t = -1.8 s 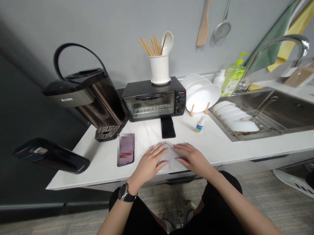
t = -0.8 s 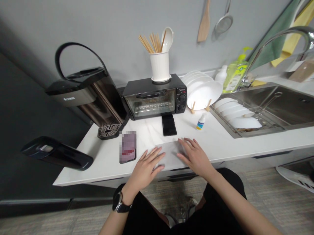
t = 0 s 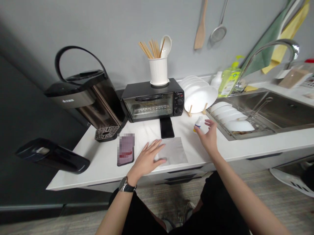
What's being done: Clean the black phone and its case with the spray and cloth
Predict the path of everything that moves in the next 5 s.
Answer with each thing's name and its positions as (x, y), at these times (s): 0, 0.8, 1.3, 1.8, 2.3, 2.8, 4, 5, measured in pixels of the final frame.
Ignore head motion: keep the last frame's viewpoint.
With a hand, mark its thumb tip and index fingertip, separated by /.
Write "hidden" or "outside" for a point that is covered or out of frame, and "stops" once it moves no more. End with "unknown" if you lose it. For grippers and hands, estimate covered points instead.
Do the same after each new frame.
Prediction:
small white spray bottle: (198, 124) (201, 170) (199, 166) (192, 153) (180, 145) (182, 141) hidden (202, 121)
left hand: (165, 161)/(165, 146) (146, 162)/(142, 176) (157, 147)/(154, 156) (155, 147)/(153, 156) (155, 147)/(153, 156) (156, 147)/(154, 156) (183, 166)/(179, 159) (173, 181)/(175, 162)
right hand: (196, 126)/(205, 120) (192, 172)/(194, 171) (193, 165)/(192, 163) (187, 154)/(184, 140) (178, 148)/(172, 143) (179, 143)/(174, 137) (183, 164)/(177, 158) (183, 178)/(177, 163)

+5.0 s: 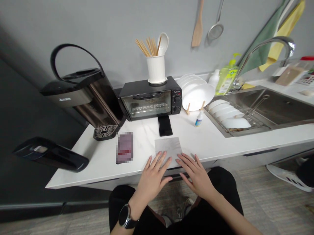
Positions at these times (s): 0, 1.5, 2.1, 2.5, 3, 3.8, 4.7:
black phone: (165, 125) (173, 126) (171, 128) (172, 129) (169, 124) (170, 123) (145, 114)
left hand: (171, 177)/(173, 159) (167, 135)/(168, 120) (166, 135)/(168, 121) (166, 136)/(169, 122) (169, 132)/(164, 117) (171, 133)/(165, 117) (152, 120)/(143, 111)
right hand: (181, 174)/(175, 160) (179, 126)/(180, 117) (179, 117)/(174, 123) (179, 116)/(173, 123) (178, 117)/(173, 120) (178, 118)/(177, 118) (182, 117)/(185, 114)

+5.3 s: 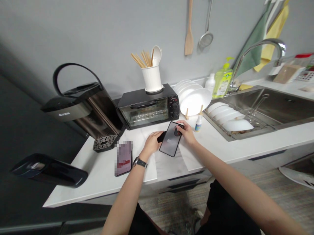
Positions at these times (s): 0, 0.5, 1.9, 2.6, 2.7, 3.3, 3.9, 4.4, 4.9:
grey cleaning cloth: (171, 165) (171, 165) (184, 145) (183, 148) (173, 151) (179, 150) (179, 154) (166, 160) (173, 152)
translucent black-edged phone case: (171, 139) (167, 149) (173, 158) (169, 157) (174, 156) (169, 155) (169, 157) (174, 156) (172, 157)
left hand: (164, 142)/(166, 132) (166, 159)/(159, 143) (169, 170)/(160, 146) (169, 168)/(165, 146) (166, 168)/(163, 146) (169, 169)/(163, 144) (168, 169)/(161, 144) (160, 171)/(159, 144) (167, 170)/(161, 144)
right hand: (176, 126)/(177, 123) (174, 137)/(175, 133) (190, 153)/(189, 152) (171, 166)/(173, 151) (162, 170)/(163, 156) (178, 161)/(177, 149) (180, 165)/(177, 157) (159, 177)/(157, 168) (164, 167)/(168, 154)

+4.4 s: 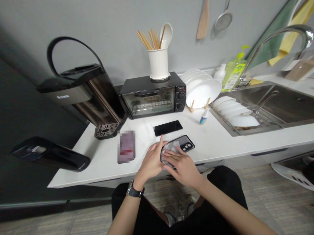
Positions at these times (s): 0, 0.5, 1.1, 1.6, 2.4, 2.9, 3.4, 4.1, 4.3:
grey cleaning cloth: (170, 151) (177, 144) (184, 144) (176, 153) (176, 155) (172, 149) (184, 144) (188, 144) (182, 142)
left hand: (162, 161)/(163, 135) (170, 160)/(165, 134) (172, 161)/(167, 135) (168, 161)/(166, 135) (168, 162)/(168, 137) (164, 161)/(168, 137) (173, 162)/(170, 137) stops
right hand: (162, 167)/(160, 158) (167, 158)/(172, 145) (181, 154)/(182, 141) (173, 165)/(171, 157) (176, 164)/(173, 156) (154, 166)/(161, 154) (182, 150)/(183, 141) (185, 153)/(184, 146) (174, 151)/(178, 141)

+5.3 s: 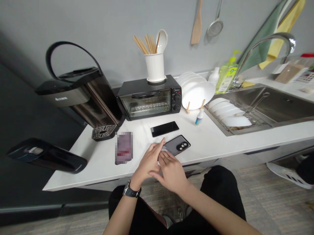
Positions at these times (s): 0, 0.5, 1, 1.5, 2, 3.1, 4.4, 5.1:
grey cleaning cloth: (164, 153) (178, 143) (175, 150) (165, 155) (168, 150) (183, 141) (185, 141) (182, 139)
left hand: (161, 161)/(165, 138) (169, 162)/(167, 138) (170, 162)/(166, 137) (166, 160)/(167, 139) (167, 160)/(168, 138) (170, 161)/(167, 137) stops
right hand: (152, 167)/(157, 156) (174, 152)/(178, 141) (179, 159)/(178, 149) (159, 169)/(160, 157) (158, 161)/(164, 146) (183, 149)/(183, 143) (181, 151)/(183, 143) (175, 148)/(179, 142)

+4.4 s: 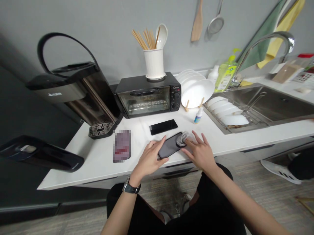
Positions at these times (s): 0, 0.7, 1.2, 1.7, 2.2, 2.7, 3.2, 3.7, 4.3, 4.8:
grey cleaning cloth: (183, 139) (180, 137) (179, 133) (175, 136) (164, 147) (164, 145) (165, 148) (163, 146) (173, 136) (163, 149)
right hand: (179, 149)/(181, 141) (174, 146)/(177, 140) (174, 144)/(176, 138) (171, 146)/(175, 137) (161, 163)/(160, 148) (156, 172)/(158, 151) (158, 166)/(160, 154) (154, 168)/(155, 153) (167, 148)/(169, 138) (159, 164)/(159, 149)

